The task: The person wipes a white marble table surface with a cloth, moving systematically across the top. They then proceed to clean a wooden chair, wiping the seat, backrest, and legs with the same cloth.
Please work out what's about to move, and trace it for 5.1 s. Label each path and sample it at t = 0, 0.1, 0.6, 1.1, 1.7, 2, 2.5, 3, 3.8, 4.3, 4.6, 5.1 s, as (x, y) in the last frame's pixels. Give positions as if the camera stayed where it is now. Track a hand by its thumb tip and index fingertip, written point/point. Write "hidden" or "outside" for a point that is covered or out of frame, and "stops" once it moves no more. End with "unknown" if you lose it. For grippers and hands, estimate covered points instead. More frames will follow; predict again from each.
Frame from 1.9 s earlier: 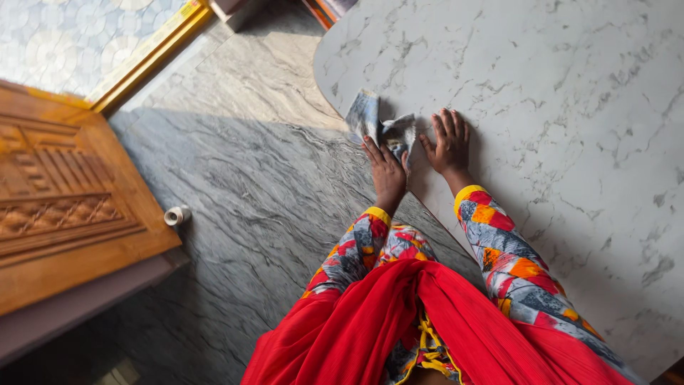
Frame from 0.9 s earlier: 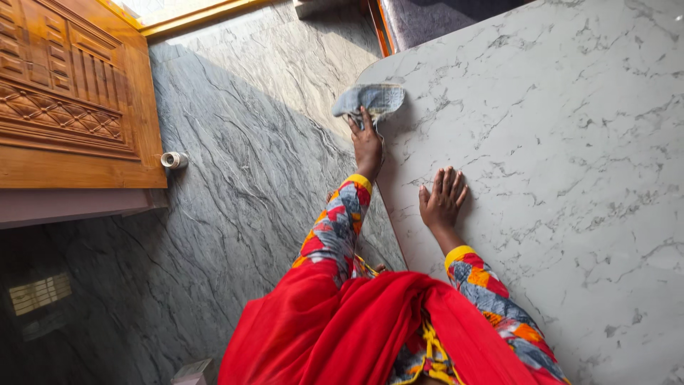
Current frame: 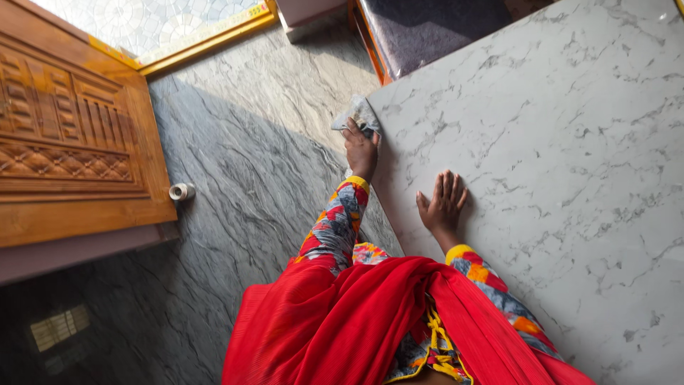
blue-gray patterned cloth: (358, 118) (359, 132) (394, 198) (372, 126) (403, 82) (405, 83) (432, 64) (465, 52) (561, 11) (560, 13) (519, 36) (483, 57)
left hand: (377, 132)/(347, 119) (388, 150)/(351, 137) (424, 224)/(393, 205) (397, 148)/(368, 125) (404, 97)/(396, 67) (407, 100)/(395, 67) (427, 96)/(431, 60) (458, 83)/(469, 49) (543, 45)/(562, 13) (543, 45)/(561, 16) (496, 66)/(512, 42) (464, 85)/(481, 58)
right hand: (419, 194)/(443, 174) (419, 193)/(443, 172) (423, 193)/(445, 174) (424, 193)/(446, 173) (424, 187)/(446, 167) (426, 186)/(448, 167) (427, 179)/(452, 160) (427, 154)/(461, 148) (488, 75)/(516, 79) stops

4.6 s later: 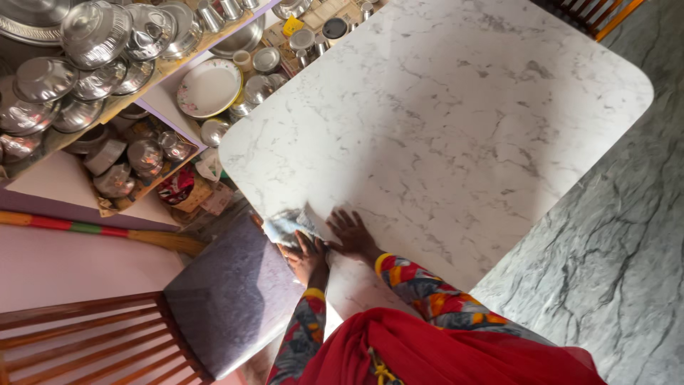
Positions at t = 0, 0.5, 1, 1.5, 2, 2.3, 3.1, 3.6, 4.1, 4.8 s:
blue-gray patterned cloth: (292, 230) (314, 253) (285, 217) (255, 189) (243, 181) (268, 219) (236, 172) (223, 144) (236, 130) (250, 126)
left hand: (318, 240)/(296, 233) (339, 262)/(313, 254) (306, 221)/(279, 214) (279, 192)/(255, 185) (267, 187)/(243, 181) (295, 223)/(269, 211) (257, 177)/(234, 168) (239, 144)/(217, 135) (253, 121)/(238, 112) (281, 131)/(277, 118)
right hand: (327, 244)/(328, 219) (330, 247)/(330, 220) (327, 247)/(329, 222) (318, 242)/(327, 220) (313, 242)/(324, 220) (311, 240)/(321, 219) (265, 182)/(273, 160) (265, 177)/(272, 155) stops

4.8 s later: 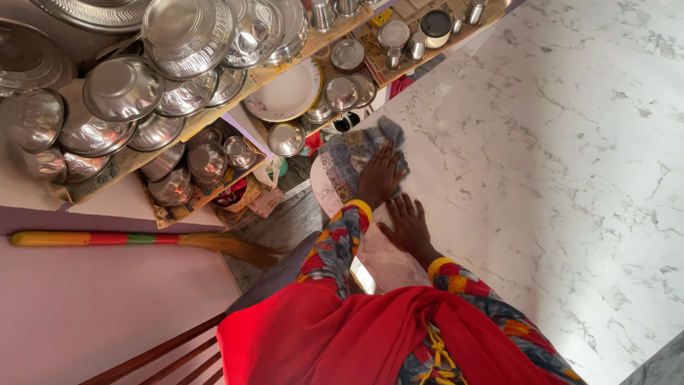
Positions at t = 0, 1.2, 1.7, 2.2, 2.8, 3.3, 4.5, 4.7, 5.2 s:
blue-gray patterned cloth: (361, 158) (351, 169) (364, 229) (478, 303) (541, 341) (530, 317) outside outside (537, 200)
left hand: (402, 170)/(396, 152) (396, 175)/(382, 155) (407, 247)/(398, 222) (529, 342)/(515, 314) outside/(525, 378) (541, 369)/(519, 355) (605, 268)/(566, 254) (606, 267)/(566, 254) (574, 295)/(560, 270)
right hand: (380, 224)/(390, 199) (383, 226)/(401, 196) (400, 271)/(403, 237) (524, 353)/(523, 321) (525, 380)/(521, 343) (523, 336)/(513, 314) outside (658, 175)/outside (522, 233)/(525, 199)

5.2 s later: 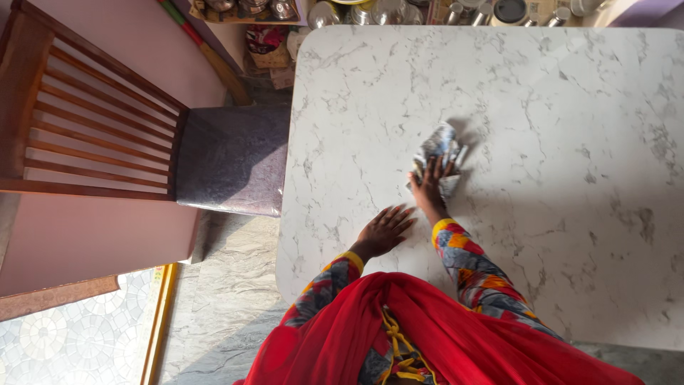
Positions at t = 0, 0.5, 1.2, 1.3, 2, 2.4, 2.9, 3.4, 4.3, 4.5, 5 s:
blue-gray patterned cloth: (439, 159) (339, 183) (528, 174) (550, 182) (461, 212) (379, 221) (362, 240) (375, 253) (549, 266) (592, 271) (646, 308)
left hand: (405, 240)/(411, 218) (386, 237)/(387, 228) (393, 233)/(400, 213) (396, 232)/(398, 212) (396, 231)/(384, 211) (371, 235)/(358, 217) (362, 246)/(346, 227) (375, 262)/(361, 243) (559, 282)/(553, 256) (604, 289)/(600, 263) (643, 310)/(655, 288)
right hand: (408, 173)/(434, 156) (334, 193)/(326, 177) (512, 176)/(525, 155) (534, 184)/(549, 163) (443, 228)/(461, 203) (364, 247)/(371, 220) (400, 229)/(410, 212) (375, 263)/(372, 238) (560, 278)/(570, 257) (606, 285)/(620, 267) (640, 298)/(666, 292)

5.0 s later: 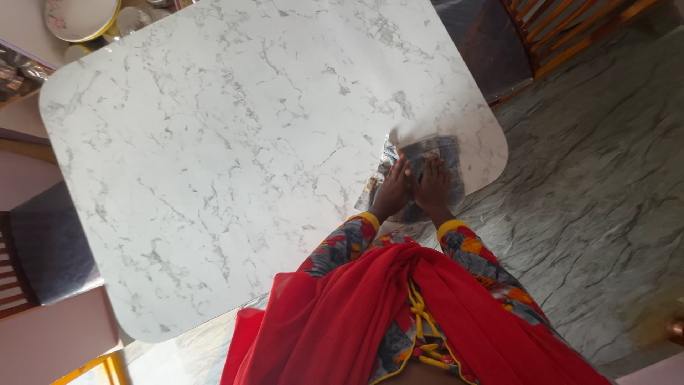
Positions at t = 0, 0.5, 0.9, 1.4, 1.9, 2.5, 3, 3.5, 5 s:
blue-gray patterned cloth: (415, 178) (416, 168) (453, 128) (452, 97) (436, 69) (395, 26) (352, 57) (398, 69) (322, 18)
left hand: (409, 182)/(408, 159) (381, 194)/(383, 174) (406, 159)/(403, 139) (402, 122)/(386, 108) (386, 109)/(362, 98) (386, 105)/(361, 93) (384, 104)/(359, 94) (385, 106)/(362, 94) (312, 49)/(285, 40)
right hand: (407, 172)/(430, 155) (405, 170)/(413, 150) (443, 128)/(446, 108) (438, 105)/(443, 78) (426, 69)/(428, 50) (383, 22)/(386, 4) (342, 64)/(340, 53) (396, 80)/(379, 75) (310, 39)/(305, 22)

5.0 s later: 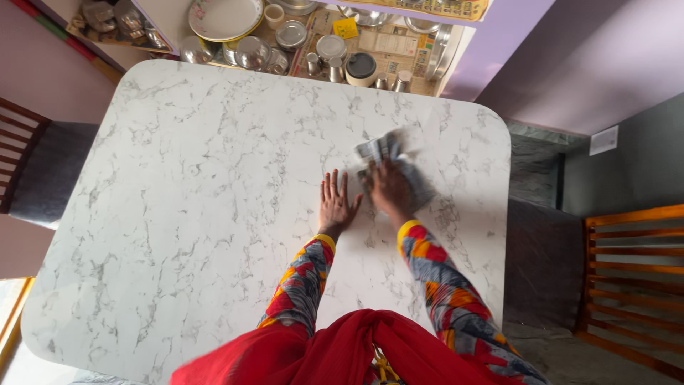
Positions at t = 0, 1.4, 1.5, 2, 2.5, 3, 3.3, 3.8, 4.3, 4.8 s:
blue-gray patterned cloth: (391, 171) (476, 195) (474, 205) (474, 145) (375, 115) (359, 138) (439, 150) (481, 255) (386, 236) (340, 277)
left hand: (361, 196)/(343, 172) (362, 195)/(343, 170) (362, 194)/(344, 170) (358, 190)/(346, 167) (356, 186)/(341, 164) (355, 185)/(337, 172) (355, 186)/(340, 174) (356, 193)/(341, 171) (343, 250)/(334, 218) (326, 308)/(315, 273)
right hand: (368, 181)/(374, 163) (460, 179)/(481, 167) (456, 191)/(478, 180) (446, 134)/(476, 124) (344, 123)/(358, 102) (355, 144)/(345, 140) (426, 148)/(424, 134) (472, 241)/(489, 230) (363, 240)/(377, 223) (324, 296)/(327, 278)

